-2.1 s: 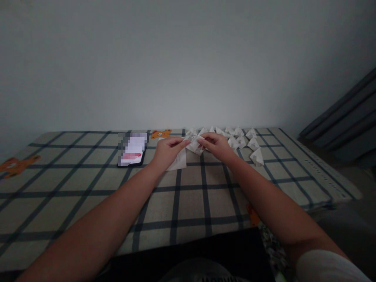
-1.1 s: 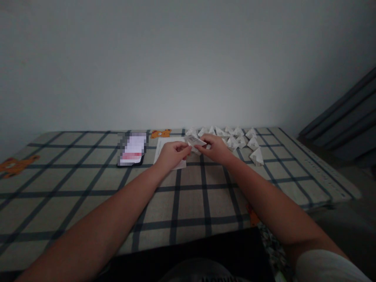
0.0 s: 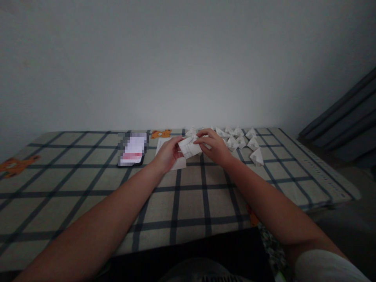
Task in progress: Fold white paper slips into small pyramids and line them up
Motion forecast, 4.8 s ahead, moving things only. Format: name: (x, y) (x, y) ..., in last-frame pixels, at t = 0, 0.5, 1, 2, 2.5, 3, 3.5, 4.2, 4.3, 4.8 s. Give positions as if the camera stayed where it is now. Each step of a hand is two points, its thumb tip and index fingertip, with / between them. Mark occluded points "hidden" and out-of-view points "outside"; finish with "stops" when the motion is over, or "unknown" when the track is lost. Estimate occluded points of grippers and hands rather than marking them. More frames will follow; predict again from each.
left hand: (182, 138)/(188, 140) (193, 146)/(191, 138) (189, 146)/(189, 143) (193, 148)/(192, 147) (191, 143)/(192, 143) (190, 144)/(192, 142) (187, 142)/(191, 141) (192, 148)/(192, 148) (191, 147)/(193, 143) (184, 139)/(186, 131)

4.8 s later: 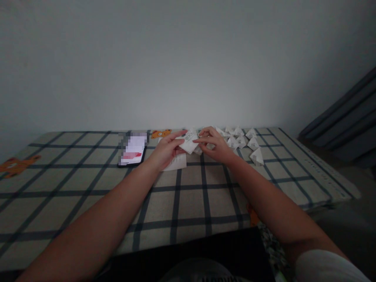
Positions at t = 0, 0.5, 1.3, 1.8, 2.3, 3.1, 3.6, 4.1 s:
left hand: (184, 139)/(187, 131) (188, 142)/(190, 137) (189, 144)/(191, 138) (189, 145)/(189, 139) (189, 144)/(189, 139) (188, 142)/(186, 141) (192, 146)/(192, 144) (192, 146)/(190, 149)

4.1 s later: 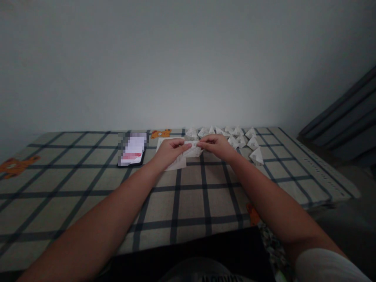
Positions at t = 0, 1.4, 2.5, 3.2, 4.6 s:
partly folded white paper slip: (193, 148) (195, 142) (194, 139) (190, 140) (193, 137)
left hand: (192, 146)/(190, 148) (190, 144)/(193, 145) (191, 143)/(192, 142) (185, 138)/(185, 142) (189, 143)/(188, 143)

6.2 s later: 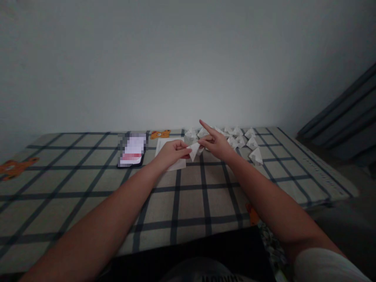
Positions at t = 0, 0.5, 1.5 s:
partly folded white paper slip: (193, 150) (193, 146) (190, 140)
left hand: (194, 151)/(189, 151) (191, 145)/(189, 146) (188, 139)/(186, 140)
right hand: (199, 143)/(201, 121) (196, 145)/(197, 148) (192, 148)/(192, 148)

